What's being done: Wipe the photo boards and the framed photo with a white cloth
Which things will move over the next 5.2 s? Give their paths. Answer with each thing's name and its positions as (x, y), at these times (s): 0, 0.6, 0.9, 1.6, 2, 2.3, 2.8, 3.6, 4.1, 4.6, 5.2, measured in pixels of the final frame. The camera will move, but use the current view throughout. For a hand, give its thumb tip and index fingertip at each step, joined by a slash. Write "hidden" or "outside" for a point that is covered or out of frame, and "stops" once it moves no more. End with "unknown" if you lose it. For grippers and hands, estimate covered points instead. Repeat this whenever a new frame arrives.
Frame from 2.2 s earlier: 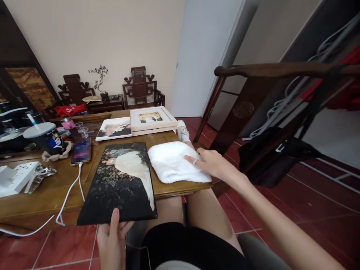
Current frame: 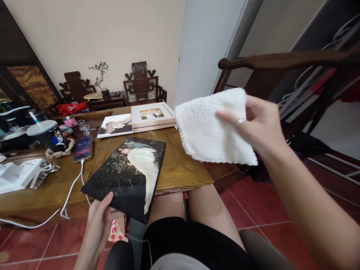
dark wedding photo board: (130, 173) (146, 161) (143, 156) (149, 155) stops
white cloth: (215, 127) (184, 151) (179, 154) (170, 135) (134, 136) (124, 137) (164, 133) (163, 133) (178, 162) (163, 134) (181, 164)
left hand: (116, 193)/(116, 191) (119, 157)/(116, 157) (123, 162)/(118, 158) (121, 158)/(119, 150) (126, 159)/(122, 151) (126, 159)/(124, 152) (126, 159)/(122, 151) stops
right hand: (215, 114)/(220, 108) (197, 162)/(178, 166) (194, 172)/(170, 172) (189, 150)/(172, 134) (138, 140)/(122, 136) (121, 145)/(111, 145) (171, 142)/(155, 141) (172, 141)/(156, 140) (200, 179)/(173, 178) (173, 143)/(157, 140) (204, 183)/(176, 184)

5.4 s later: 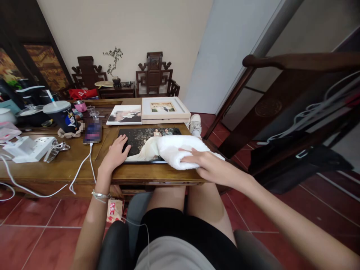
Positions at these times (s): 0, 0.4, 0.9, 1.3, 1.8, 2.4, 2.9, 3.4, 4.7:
white cloth: (183, 151) (173, 126) (187, 156) (175, 132) (178, 137) (175, 133) (178, 138) (181, 121) (171, 126)
right hand: (203, 168)/(176, 165) (183, 135)/(167, 132) (209, 175)/(181, 172) (189, 142)/(171, 140) (195, 152)/(174, 149) (190, 144)/(171, 143) (190, 152)/(172, 150) (187, 135)/(169, 133) (180, 135)/(168, 135)

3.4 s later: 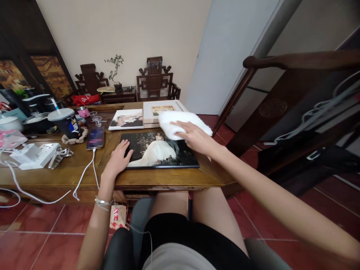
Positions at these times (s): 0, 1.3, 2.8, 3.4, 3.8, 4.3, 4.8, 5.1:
white cloth: (183, 124) (173, 130) (179, 143) (171, 136) (172, 141) (178, 162) (174, 131) (184, 146)
right hand: (190, 139)/(172, 137) (182, 138)/(171, 139) (187, 156)/(170, 153) (177, 147)/(161, 146) (176, 153)/(161, 150) (194, 179)/(170, 178) (181, 140)/(169, 140) (195, 160)/(176, 158)

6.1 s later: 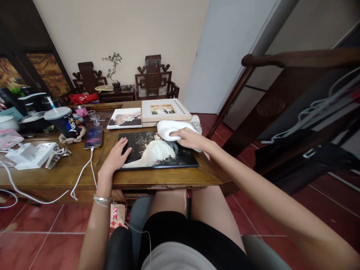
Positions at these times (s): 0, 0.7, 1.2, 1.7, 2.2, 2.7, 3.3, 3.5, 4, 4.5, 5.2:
white cloth: (175, 130) (183, 160) (165, 130) (170, 159) (157, 139) (155, 135) (161, 161) (154, 146) (150, 131) (155, 162) (148, 132)
left hand: (131, 148)/(129, 140) (131, 148)/(129, 140) (131, 148)/(129, 140) (131, 148)/(130, 140) (127, 147)/(129, 140) (126, 148)/(129, 140) (126, 148)/(129, 141) (126, 148)/(129, 141) (126, 148)/(129, 141) (126, 148)/(129, 141) (125, 143)/(127, 135)
right hand: (182, 141)/(169, 141) (199, 178)/(174, 176) (168, 140)/(155, 139) (181, 178)/(158, 177) (161, 149)/(144, 148) (155, 146)/(142, 144) (169, 181)/(146, 177) (158, 158)/(140, 156) (150, 141)/(138, 139) (163, 182)/(141, 179) (145, 142)/(134, 141)

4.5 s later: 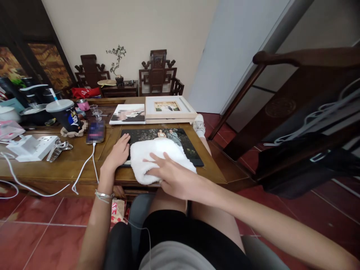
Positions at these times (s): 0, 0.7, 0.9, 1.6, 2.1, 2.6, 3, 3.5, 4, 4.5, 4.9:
white cloth: (159, 159) (152, 129) (149, 138) (169, 141) (136, 127) (155, 127) (181, 128) (194, 160) (180, 128) (186, 142) (195, 165)
left hand: (129, 143)/(132, 136) (128, 138)/(130, 130) (126, 135)/(129, 128) (130, 142)/(133, 137) stops
right hand: (167, 179)/(144, 176) (149, 139)/(137, 137) (145, 150)/(131, 148) (178, 151)/(161, 154) (131, 131)/(129, 135) (158, 131)/(149, 133) (188, 137)/(176, 137) (217, 177)/(196, 178) (187, 134)/(178, 136) (200, 156)/(183, 157) (217, 185)/(194, 188)

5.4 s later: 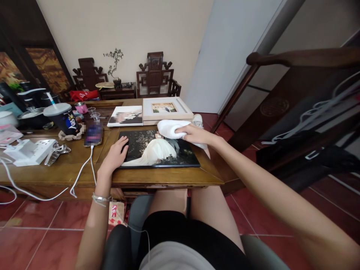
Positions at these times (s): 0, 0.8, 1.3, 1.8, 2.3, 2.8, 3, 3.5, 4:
white cloth: (175, 130) (187, 168) (167, 130) (170, 152) (161, 140) (158, 133) (158, 144) (158, 163) (148, 131)
right hand: (186, 139)/(177, 140) (210, 190)/(179, 189) (170, 138)/(156, 138) (173, 170)/(154, 164) (163, 152)/(146, 149) (153, 144)/(143, 140) (156, 158)/(142, 153) (169, 181)/(146, 180) (147, 141)/(135, 140)

